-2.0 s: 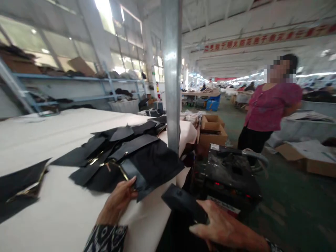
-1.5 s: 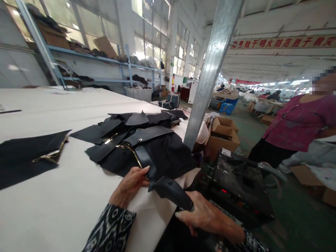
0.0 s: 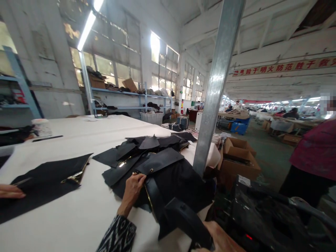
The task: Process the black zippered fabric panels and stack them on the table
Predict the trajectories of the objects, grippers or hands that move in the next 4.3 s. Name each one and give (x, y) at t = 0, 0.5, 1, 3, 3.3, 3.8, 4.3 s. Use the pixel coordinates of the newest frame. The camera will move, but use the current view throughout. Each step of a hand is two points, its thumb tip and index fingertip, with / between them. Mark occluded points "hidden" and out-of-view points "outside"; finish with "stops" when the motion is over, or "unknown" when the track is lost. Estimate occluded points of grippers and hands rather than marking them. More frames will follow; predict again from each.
black handheld tool with hose: hidden (159, 194) (157, 176) outside (203, 250) (181, 215) (180, 217)
black zippered fabric panel: (171, 185) (164, 180) (164, 190) (145, 192) (146, 192) (143, 190) (141, 191)
left hand: (147, 176)/(148, 180) (146, 174)/(146, 182) (148, 178)/(147, 185) (153, 220)/(161, 210) (148, 224)/(158, 210) (149, 224)/(157, 211) (147, 226)/(157, 212)

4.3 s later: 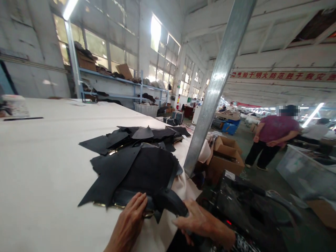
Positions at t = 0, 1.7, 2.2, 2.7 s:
black handheld tool with hose: (172, 202) hidden (150, 206) (147, 199)
black zippered fabric panel: (134, 178) hidden (153, 178) (155, 180)

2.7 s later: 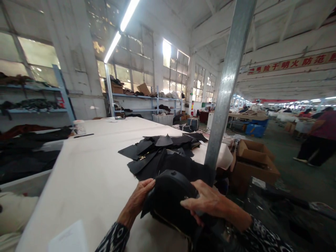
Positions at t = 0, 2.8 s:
black zippered fabric panel: (178, 178) (166, 167)
left hand: (157, 181)/(157, 187) (166, 192)/(169, 197)

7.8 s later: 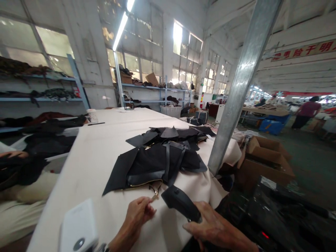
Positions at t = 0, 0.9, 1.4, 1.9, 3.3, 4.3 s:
black handheld tool with hose: (181, 203) (179, 193) (188, 199) (190, 200) (171, 179) (192, 188)
left hand: (153, 196)/(151, 202) (147, 195)/(147, 196) (156, 183)/(157, 191) (162, 178)/(163, 183) (148, 185)/(149, 190) (162, 191)/(161, 183)
right hand: (187, 227)/(187, 224) (182, 213)/(186, 214) (194, 221)/(192, 216) (195, 223)/(196, 220) (174, 195)/(180, 196) (195, 205)/(198, 207)

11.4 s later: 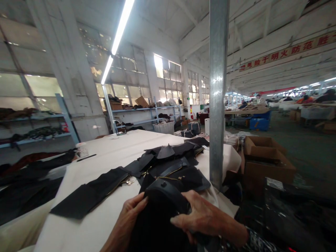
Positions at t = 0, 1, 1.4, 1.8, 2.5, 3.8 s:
black handheld tool with hose: (168, 196) (208, 210) (201, 207) (212, 182) (205, 183) (216, 236)
black zippered fabric panel: (160, 220) (175, 234) (184, 230) (194, 226) (202, 236) (155, 213)
left hand: (154, 198)/(157, 194) (166, 200)/(165, 193) unknown
right hand: (173, 221)/(175, 221) (215, 235)/(222, 241) (207, 226)/(212, 231) (215, 193)/(220, 199) (210, 201)/(214, 203) outside

